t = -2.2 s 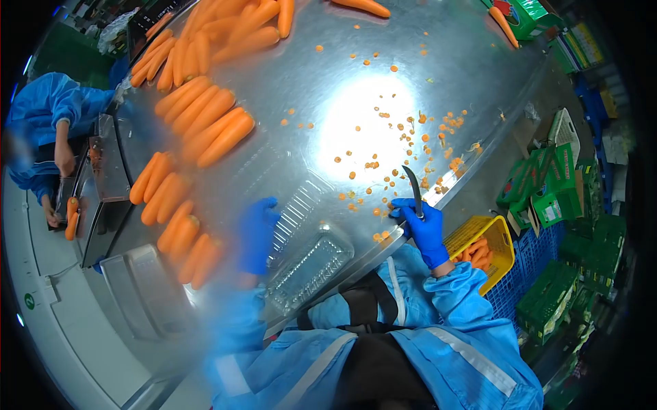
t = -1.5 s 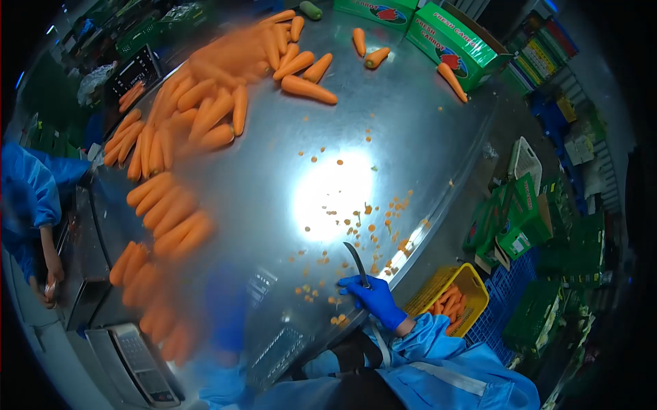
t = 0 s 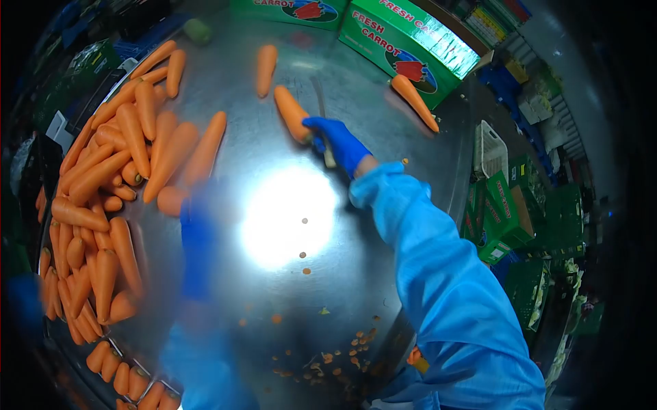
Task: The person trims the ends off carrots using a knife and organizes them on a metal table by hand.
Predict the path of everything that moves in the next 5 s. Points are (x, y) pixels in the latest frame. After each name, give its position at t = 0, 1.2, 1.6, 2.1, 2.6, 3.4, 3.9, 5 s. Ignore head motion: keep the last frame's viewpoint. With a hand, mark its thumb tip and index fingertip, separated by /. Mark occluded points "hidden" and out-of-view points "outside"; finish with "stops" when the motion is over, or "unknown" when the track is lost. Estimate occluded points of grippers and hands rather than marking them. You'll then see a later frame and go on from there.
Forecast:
curved knife: (322, 121) hidden (441, 122) (451, 179) (448, 317) outside outside outside
large carrot: (190, 203) (213, 279) (209, 279) (212, 278) (280, 370) outside outside outside
long carrot: (414, 101) (414, 101) (414, 101) (415, 112) (416, 362) outside outside outside
left hand: (208, 223)/(221, 195) (233, 292)/(239, 267) (232, 293)/(237, 265) (242, 293)/(241, 263) (259, 386)/(271, 354) outside outside outside
right hand: (306, 123)/(313, 136) (495, 277)/(494, 275) (431, 133)/(445, 122) (427, 135)/(434, 131) (438, 346)/(433, 326) outside outside outside

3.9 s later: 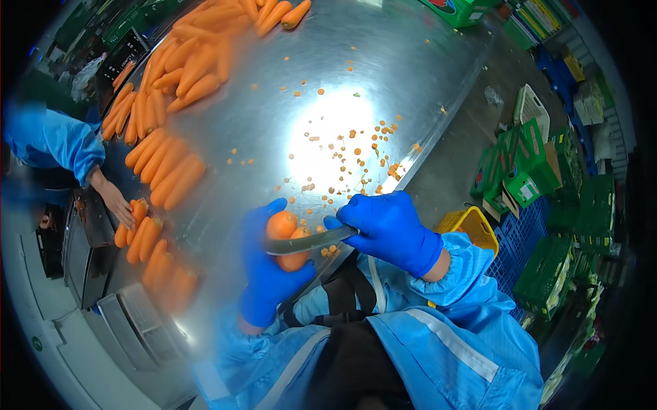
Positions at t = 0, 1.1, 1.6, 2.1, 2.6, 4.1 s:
curved knife: (313, 241) (326, 230) (365, 163) (271, 215) (231, 185) (339, 207)
large carrot: (281, 227) (302, 236) (279, 227) (246, 229) (232, 224) (195, 213)
long carrot: (294, 253) (316, 252) (261, 245) (236, 261) (170, 231) (213, 207)
clear tray with two carrots: (180, 290) (180, 290) (180, 290) (180, 290) (180, 290) (164, 271)
left hand: (311, 257)/(278, 207) (332, 258)/(317, 201) (239, 216)/(265, 177) (201, 245)/(212, 207) (177, 235)/(164, 226) (182, 273)/(154, 264)
right hand: (336, 233)/(338, 223) (353, 228)/(350, 215) (362, 173)/(362, 168) (262, 256)/(261, 210) (228, 220)/(234, 209) (330, 233)/(324, 230)

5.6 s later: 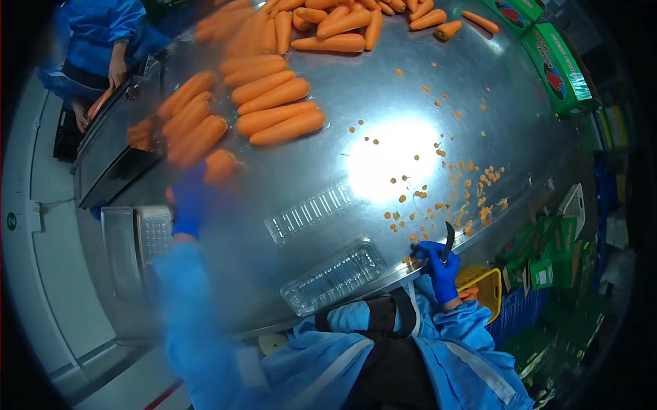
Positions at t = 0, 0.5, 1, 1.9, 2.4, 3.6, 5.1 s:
curved knife: (449, 243) (447, 244) (439, 239) (458, 23) (458, 52) (476, 115) (463, 260)
large carrot: (208, 166) (187, 170) stops
long carrot: (219, 177) (206, 172) stops
thick carrot: (449, 30) (449, 30) (449, 30) (453, 25) (436, 48) (464, 172) (442, 277)
tapered carrot: (428, 19) (428, 19) (428, 19) (428, 19) (428, 19) (405, 165) (396, 237)
clear plastic tray: (210, 172) (197, 172) stops
left hand: (210, 186)/(202, 163) (307, 230)/(310, 205) (304, 226)/(309, 206) (400, 106)/(394, 96) (409, 71)/(405, 72) (462, 168)/(431, 125) (451, 289)/(461, 228)
right hand: (430, 249)/(424, 244) (430, 249)/(423, 245) (429, 249)/(422, 245) (446, 22)/(458, 34) (451, 56)/(442, 55) (475, 144)/(473, 136) (480, 261)/(483, 250)

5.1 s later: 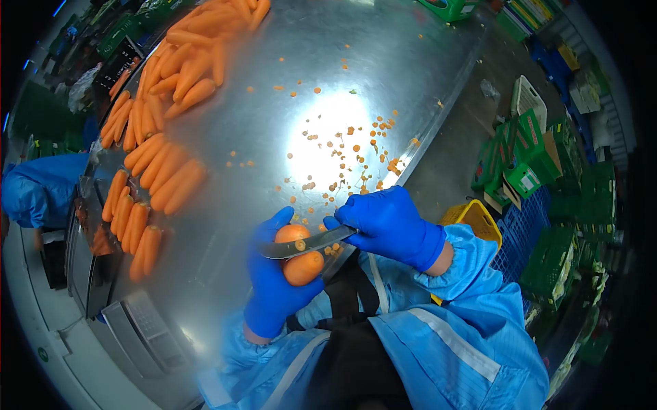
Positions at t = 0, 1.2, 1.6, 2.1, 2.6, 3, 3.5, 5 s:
curved knife: (311, 243) (325, 202) (367, 147) (250, 221) (212, 230) (257, 195) (312, 205) (318, 211)
thick carrot: (303, 266) (292, 253) (289, 256) (210, 276) (173, 258) (205, 250) (220, 267) (163, 276)
tapered carrot: (292, 238) (279, 232) (279, 232) (213, 248) (211, 257) (195, 245) (208, 260) (155, 273)
clear plastic tray: hidden hidden hidden hidden (139, 283) (139, 283) (174, 282) (160, 275)
left hand: (321, 273)/(289, 215) (321, 243)/(317, 222) (319, 254)/(276, 201) (188, 275)/(188, 227) (187, 262)/(173, 251) (217, 252)/(195, 227) (242, 266)/(206, 240) (257, 293)/(249, 285)
right hand: (339, 235)/(334, 223) (318, 218)/(314, 201) (362, 161)/(363, 157) (248, 263)/(246, 232) (222, 259)/(214, 235) (256, 226)/(256, 221) (307, 234)/(304, 228) (320, 237)/(317, 231)

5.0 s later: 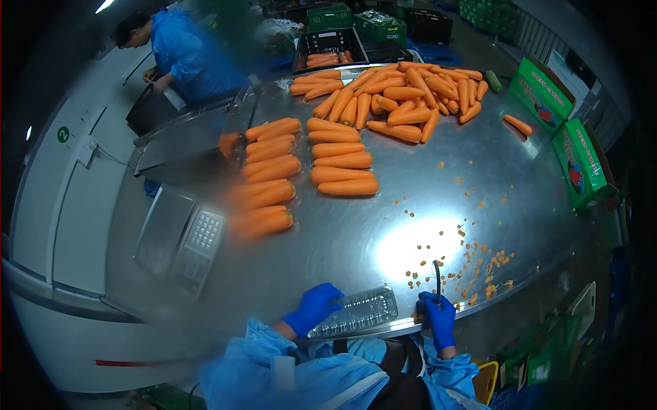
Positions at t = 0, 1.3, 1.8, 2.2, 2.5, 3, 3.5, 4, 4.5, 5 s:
curved knife: (438, 283) (437, 283) (446, 284) (484, 217) (458, 146) (418, 121) (430, 126) (424, 138) (477, 222) (471, 293)
large long carrot: (394, 130) (394, 130) (394, 130) (394, 130) (394, 130) (395, 136) (402, 142) (402, 159) (433, 233) (441, 243)
thick tapered carrot: (410, 117) (410, 117) (410, 117) (410, 117) (410, 117) (403, 122) (409, 125) (409, 140) (441, 214) (437, 272)
clear plastic tray: (351, 312) (331, 255) stops
left hand: (341, 305)/(341, 294) (311, 250)/(312, 246) (379, 199)/(377, 174) (406, 147)/(403, 151) (410, 124)/(397, 130) (404, 135)/(391, 132) (399, 129)/(396, 149) (394, 141)/(395, 148) (423, 194)/(425, 195) (452, 275)/(441, 239)
right hand: (426, 301)/(425, 296) (425, 301)/(424, 297) (438, 298)/(437, 291) (476, 226)/(473, 223) (455, 158)/(458, 144) (422, 133)/(421, 119) (425, 134)/(432, 113) (419, 148)/(424, 149) (456, 237)/(463, 221) (454, 299)/(464, 279)

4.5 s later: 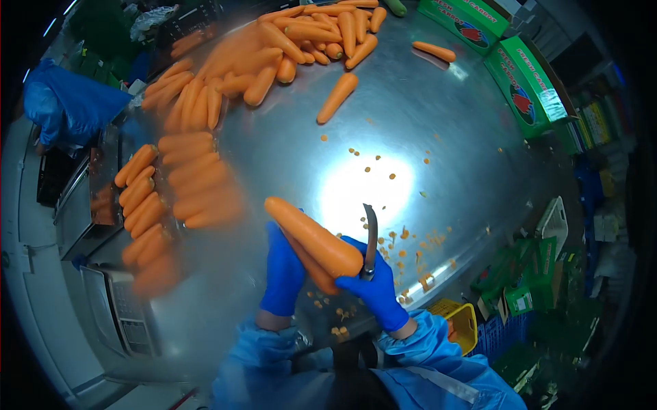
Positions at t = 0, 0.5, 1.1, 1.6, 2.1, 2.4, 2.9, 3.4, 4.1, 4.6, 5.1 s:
curved knife: (371, 243) (373, 341) (334, 376) (394, 315) (320, 373) (315, 377) (406, 320) (318, 358) (214, 364) (196, 388) (256, 345)
large long carrot: (311, 264) (313, 296) (320, 350) (314, 348) (295, 343) (300, 351) (301, 346) (242, 361) (158, 359) (156, 344) (226, 341)
thick tapered carrot: (316, 238) (319, 325) (321, 364) (310, 366) (298, 355) (303, 365) (302, 362) (224, 366) (173, 372) (174, 355) (103, 321)
left hand: (279, 224)/(292, 212) (335, 334)/(314, 286) (336, 373)/(325, 344) (330, 379)/(323, 343) (320, 371)/(297, 333) (320, 371)/(305, 346) (318, 372)/(303, 338) (192, 369)/(218, 325) (129, 370)/(137, 336) (136, 350)/(145, 322) (106, 320)/(92, 316)
right hand: (336, 278)/(350, 242) (348, 355)/(360, 326) (366, 371)/(368, 365) (388, 322)/(390, 321) (346, 370)/(345, 363) (340, 374)/(340, 368) (397, 330)/(396, 324) (294, 388)/(300, 351) (204, 382)/(192, 369) (191, 391)/(169, 362) (250, 368)/(251, 354)

